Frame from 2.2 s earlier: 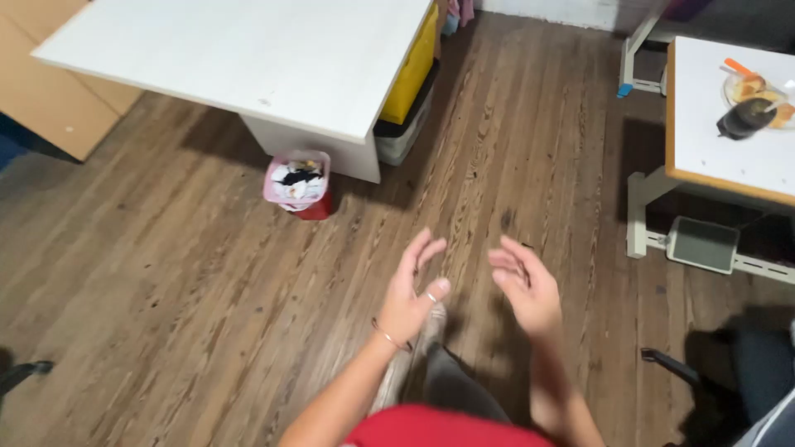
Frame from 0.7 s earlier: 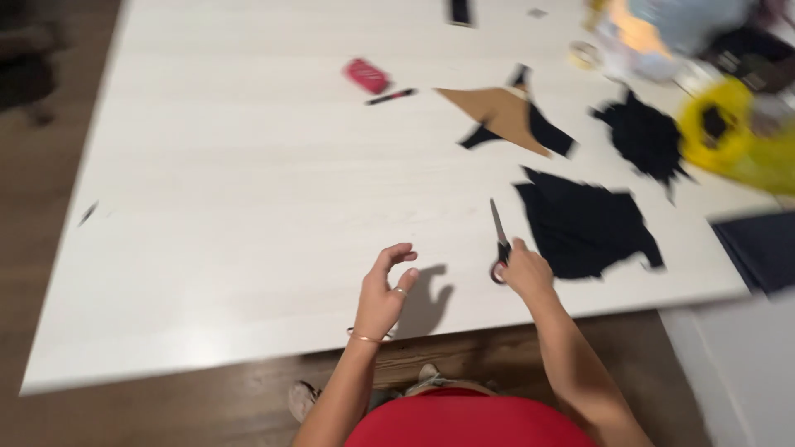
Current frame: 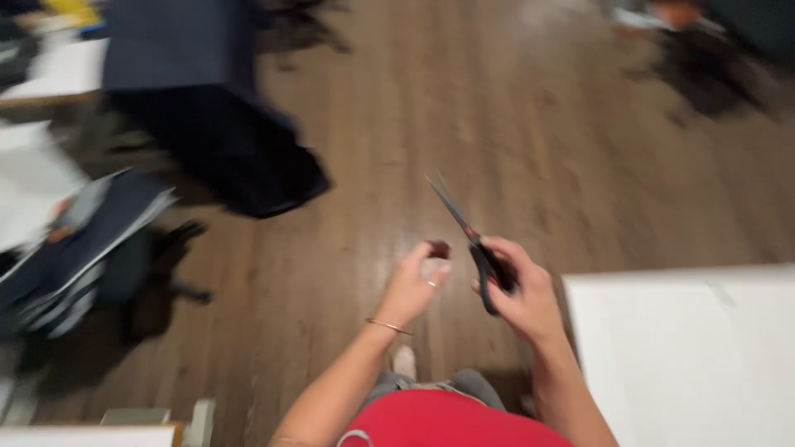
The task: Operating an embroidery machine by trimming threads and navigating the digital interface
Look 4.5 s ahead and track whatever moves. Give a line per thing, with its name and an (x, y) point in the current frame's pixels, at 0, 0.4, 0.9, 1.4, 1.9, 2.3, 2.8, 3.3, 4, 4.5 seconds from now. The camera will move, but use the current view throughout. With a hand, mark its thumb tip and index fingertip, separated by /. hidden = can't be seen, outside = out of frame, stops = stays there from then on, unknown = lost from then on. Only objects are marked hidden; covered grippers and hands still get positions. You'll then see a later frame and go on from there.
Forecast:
scissors with black and red handles: (477, 245) (415, 26) outside outside outside outside outside outside outside outside
left hand: (449, 266)/(450, 248) (410, 101)/(409, 91) outside outside outside outside outside outside outside outside
right hand: (474, 281)/(484, 238) (432, 97)/(419, 69) outside outside outside outside outside outside outside outside

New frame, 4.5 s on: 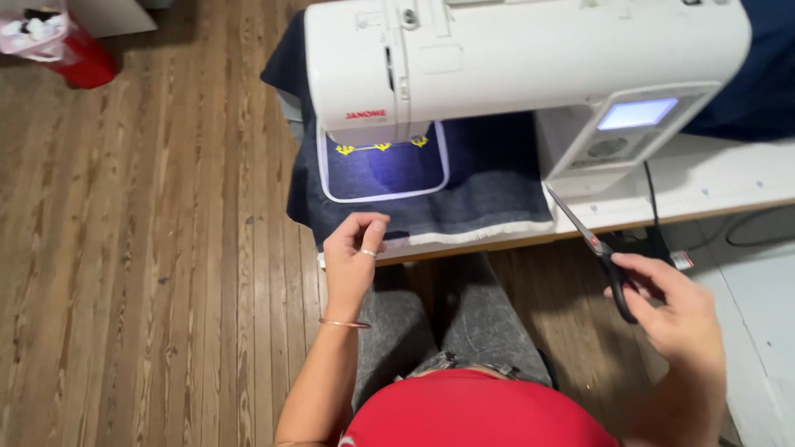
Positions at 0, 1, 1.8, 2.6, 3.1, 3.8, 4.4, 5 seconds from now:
scissors with black and red handles: (599, 248) (441, 193) (439, 188) (433, 206) (415, 189) stops
left hand: (379, 223)/(387, 222) (395, 145)/(398, 148) (389, 123)/(391, 132) (375, 137)/(358, 149) (355, 132)/(349, 128) (367, 138)/(352, 129) (367, 139)/(354, 124) (373, 132)/(360, 123)
right hand: (625, 290)/(616, 261) (451, 220)/(454, 196) (445, 221)/(451, 196) (449, 239)/(451, 209) (431, 221)/(431, 193) (433, 221)/(434, 194) (432, 228)/(433, 200) (427, 226)/(430, 198)

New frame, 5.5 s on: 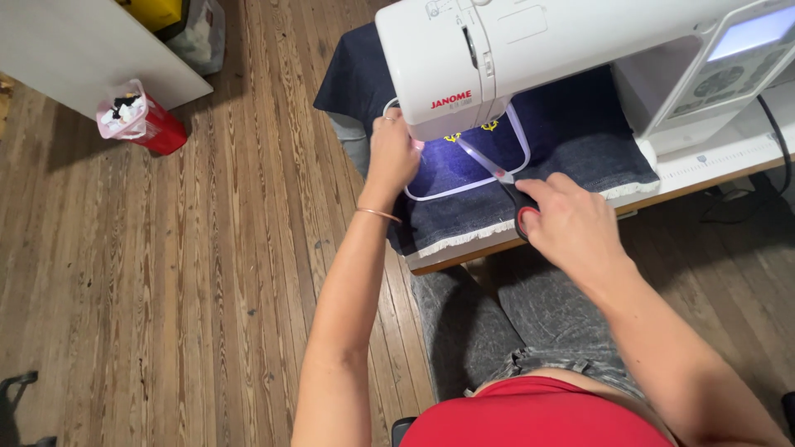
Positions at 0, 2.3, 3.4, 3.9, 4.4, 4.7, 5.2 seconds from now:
scissors with black and red handles: (507, 181) outside (793, 103) stops
left hand: (418, 140)/(416, 126) (365, 157)/(373, 146) (464, 362)/(481, 352) unknown
right hand: (529, 212)/(522, 187) outside (617, 387)/(617, 395) unknown

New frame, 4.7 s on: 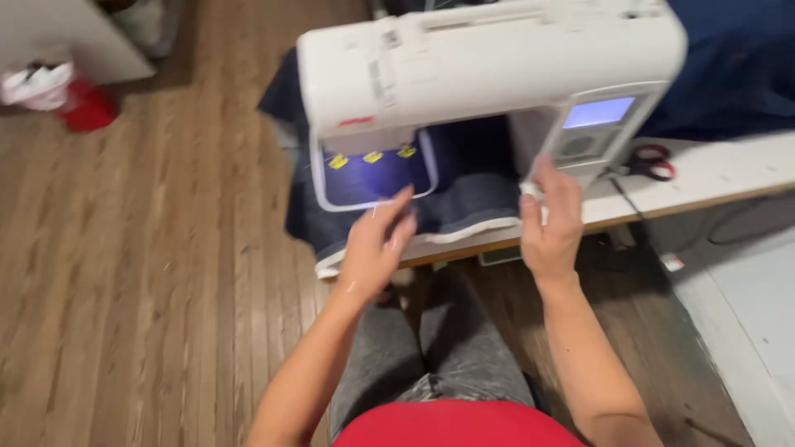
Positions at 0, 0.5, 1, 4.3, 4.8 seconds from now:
left hand: (403, 222)/(405, 191) (329, 163)/(322, 156) (250, 193)/(238, 189) (274, 257)/(273, 244) (287, 279)/(287, 263)
right hand: (531, 190)/(540, 157) (346, 7)/outside (288, 4)/outside (679, 328)/(647, 285) (627, 342)/(600, 283)

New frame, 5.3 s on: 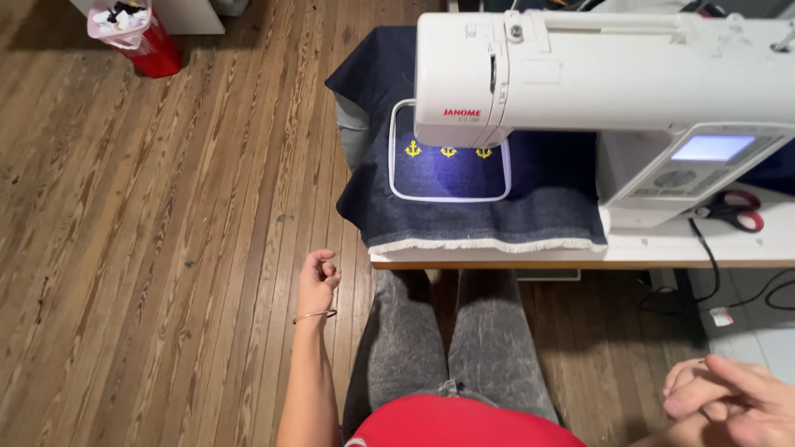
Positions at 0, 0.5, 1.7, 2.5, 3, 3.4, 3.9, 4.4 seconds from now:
left hand: (336, 274)/(333, 255) (328, 259)/(333, 242) (412, 223)/(378, 159) (401, 209)/(391, 169) (451, 222)/(435, 183) (449, 214)/(425, 173) stops
right hand: (733, 419)/(714, 354) (706, 342)/(682, 357) (473, 218)/(475, 195) (479, 209)/(478, 198) (476, 209)/(478, 198) (475, 205)/(476, 194) stops

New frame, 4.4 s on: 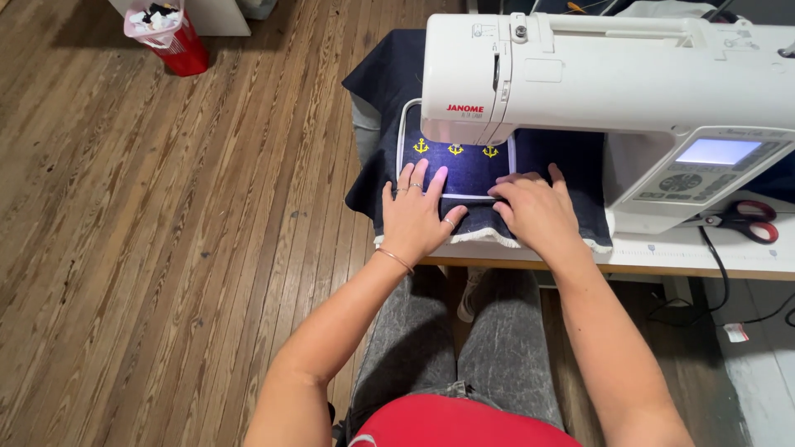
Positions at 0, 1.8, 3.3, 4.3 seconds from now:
left hand: (464, 209)/(444, 170) (453, 213)/(444, 177) stops
right hand: (495, 205)/(493, 192) outside (676, 229)/(725, 193) (669, 219)/(696, 180)

